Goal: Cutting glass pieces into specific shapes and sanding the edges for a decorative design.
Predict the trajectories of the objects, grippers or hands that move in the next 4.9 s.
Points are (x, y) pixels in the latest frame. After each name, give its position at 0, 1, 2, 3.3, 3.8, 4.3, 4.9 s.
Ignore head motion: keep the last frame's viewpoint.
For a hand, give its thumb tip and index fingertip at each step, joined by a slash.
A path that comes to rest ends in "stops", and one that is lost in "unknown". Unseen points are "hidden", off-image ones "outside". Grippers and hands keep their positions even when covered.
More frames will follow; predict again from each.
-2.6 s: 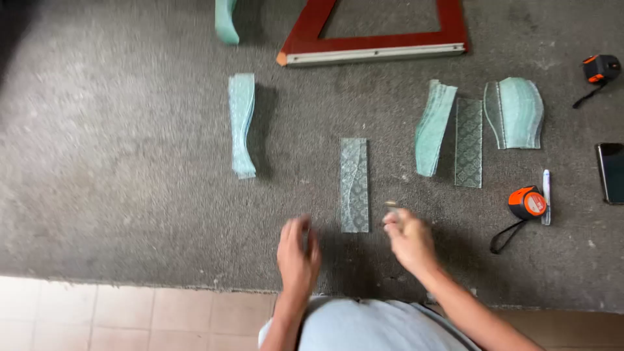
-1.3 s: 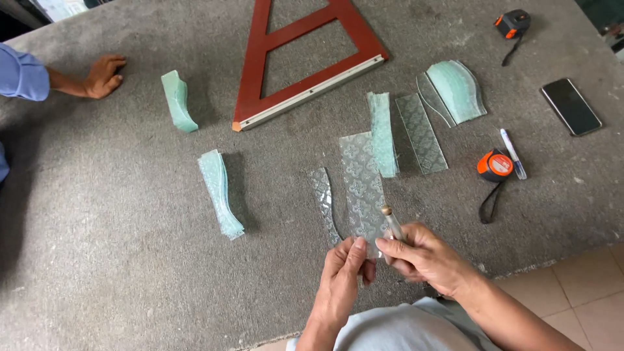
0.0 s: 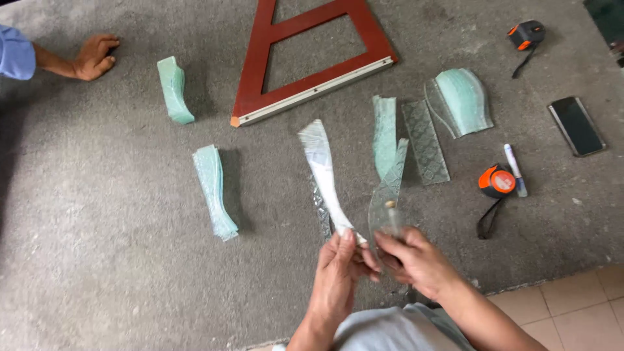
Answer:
glass cutter with brass end: (395, 222) (432, 180) (455, 190) (354, 224) (472, 303) outside outside
patterned glass piece: (327, 185) (287, 224) (220, 199) (250, 171) stops
patterned glass piece: (425, 142) (425, 142) (425, 142) (340, 202) (373, 193) stops
curved glass offcut: (386, 200) (388, 148) hidden hidden hidden hidden hidden
left hand: (345, 232)/(363, 245) (297, 235)/(279, 236) (228, 206)/(213, 208) unknown
right hand: (380, 238)/(379, 256) (419, 190)/(438, 204) (439, 201)/(450, 204) (343, 241)/(368, 233) (448, 283)/(453, 299) outside outside

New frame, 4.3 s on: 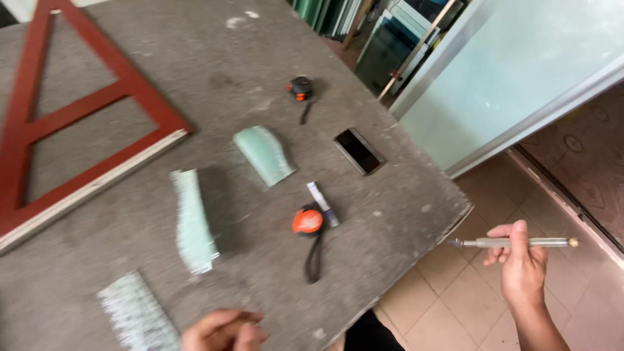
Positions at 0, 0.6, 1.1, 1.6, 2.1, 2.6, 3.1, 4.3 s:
glass cutter with brass end: (515, 242) (534, 143) (492, 154) (482, 165) (438, 185) (358, 221) (301, 248) (305, 256)
patterned glass piece: (287, 235) (287, 235) (287, 235) (287, 235) (287, 235) (287, 235) (275, 261) (278, 264)
left hand: (270, 307)/(251, 296) (510, 89)/(501, 71) (506, 106)/(491, 101) (520, 104)/(502, 97) (530, 168)/(521, 158) (255, 276)/(251, 282) (276, 267)/(256, 273) (278, 270)/(264, 278)
right hand: (515, 225)/(489, 236) (536, 141)/(523, 143) (490, 150)/(483, 152) (481, 164)/(475, 167) (527, 161)/(525, 165) (353, 252)/(356, 254) (292, 277)/(307, 270) (296, 282)/(309, 277)

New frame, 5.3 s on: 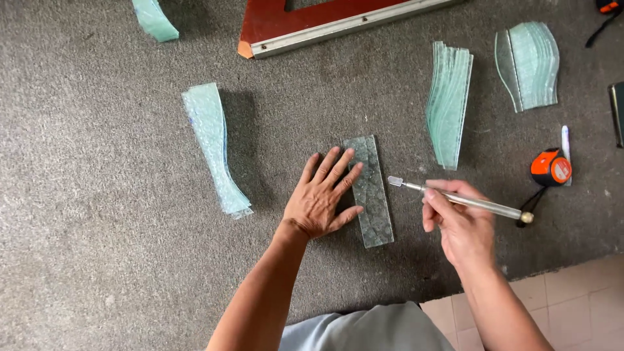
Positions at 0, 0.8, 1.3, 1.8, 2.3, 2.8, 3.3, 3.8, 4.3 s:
glass cutter with brass end: (460, 200) (410, 166) (408, 162) (404, 167) (399, 171) (399, 185) (399, 204) (399, 223) (394, 235)
right hand: (436, 191)/(429, 186) (384, 148)/(388, 154) (381, 146)/(387, 152) (379, 147)/(384, 156) (374, 152)/(382, 160) (376, 164)/(382, 173) (375, 180)/(382, 189) (376, 197)/(383, 207) (374, 212)/(381, 221)

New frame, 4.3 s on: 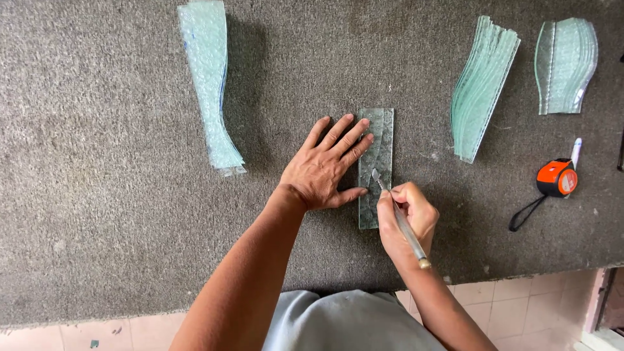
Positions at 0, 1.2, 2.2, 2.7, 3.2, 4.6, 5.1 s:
glass cutter with brass end: (402, 220) (429, 260) (443, 201) (418, 195) (509, 209) (564, 226) (571, 234)
patterned glass piece: (375, 169) (387, 171) (387, 155) (386, 147) (482, 144) (517, 163) (522, 168)
left hand: (364, 195)/(371, 134) (375, 197)/(382, 135) (363, 179)/(350, 155) (380, 201)/(368, 207) (477, 221)/(470, 249) (564, 235)/(534, 269) (598, 247)/(575, 285)
right hand: (385, 193)/(390, 204) (400, 231)/(416, 240) (426, 206)/(421, 202) (391, 196)/(394, 195) (492, 221)/(493, 243) (547, 233)/(550, 259) (551, 242)/(553, 264)

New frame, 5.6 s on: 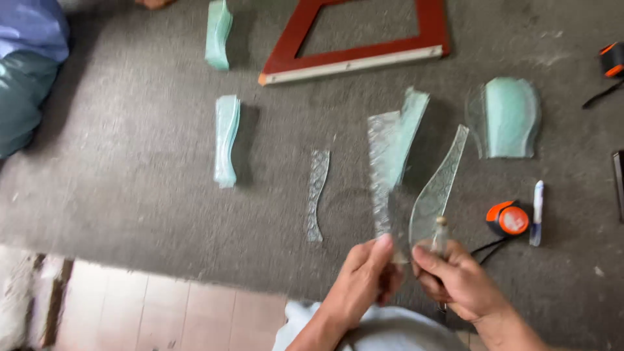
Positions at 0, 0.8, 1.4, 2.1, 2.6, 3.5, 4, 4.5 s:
glass cutter with brass end: (441, 249) (418, 183) (460, 236) (466, 235) stops
patterned glass piece: (226, 140) (226, 140) (226, 140) (216, 136) (229, 133) (215, 133) (292, 186) (292, 201)
wavy patterned glass strip: (316, 195) (316, 195) (316, 195) (316, 195) (316, 195) (296, 185) (297, 190) (295, 204)
patterned glass piece: (386, 185) (303, 197) (300, 194) (308, 194) (308, 194) (298, 190) (299, 190) (295, 203)
curved glass offcut: (437, 195) (403, 147) (426, 144) stops
left hand: (379, 238)/(390, 273) (307, 231)/(297, 246) (302, 230)/(285, 234) (230, 152)/(205, 147) (234, 130)/(226, 128) (231, 132)/(201, 117) (297, 192)/(289, 189) (299, 201)/(291, 196)
right hand: (422, 253)/(422, 276) (393, 175)/(401, 197) (442, 240)/(455, 233) (353, 271)/(359, 263) (323, 281)/(330, 276) (283, 222)/(293, 224) (278, 222)/(291, 221) (278, 232)/(293, 225)

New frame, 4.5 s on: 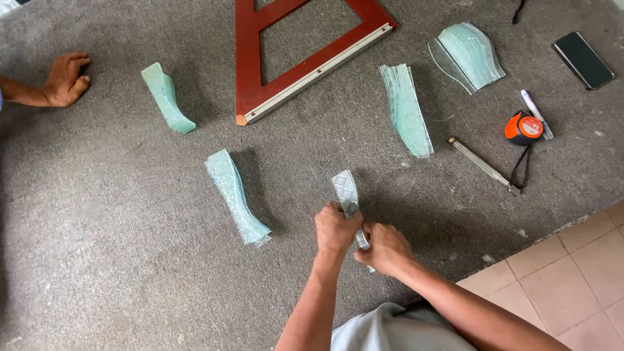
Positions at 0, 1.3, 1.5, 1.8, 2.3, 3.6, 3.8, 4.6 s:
patterned glass piece: (352, 216) (301, 213) (318, 216) (293, 212) stops
wavy patterned glass strip: (354, 218) (392, 207) (396, 201) (392, 207) stops
patterned glass piece: (351, 218) (379, 225) (379, 225) (379, 225) hidden hidden hidden hidden
gray half-round sanding disc: hidden hidden hidden hidden hidden (609, 62) (621, 69) outside
left hand: (357, 214)/(343, 215) (313, 213)/(291, 214) (329, 218)/(304, 218) (341, 236)/(327, 227) (540, 169)/(529, 162) outside outside outside
right hand: (358, 253)/(367, 238) (405, 238)/(412, 240) (418, 237)/(425, 226) (506, 260)/(513, 251) outside (612, 53)/(599, 55) (609, 56)/(593, 59) outside

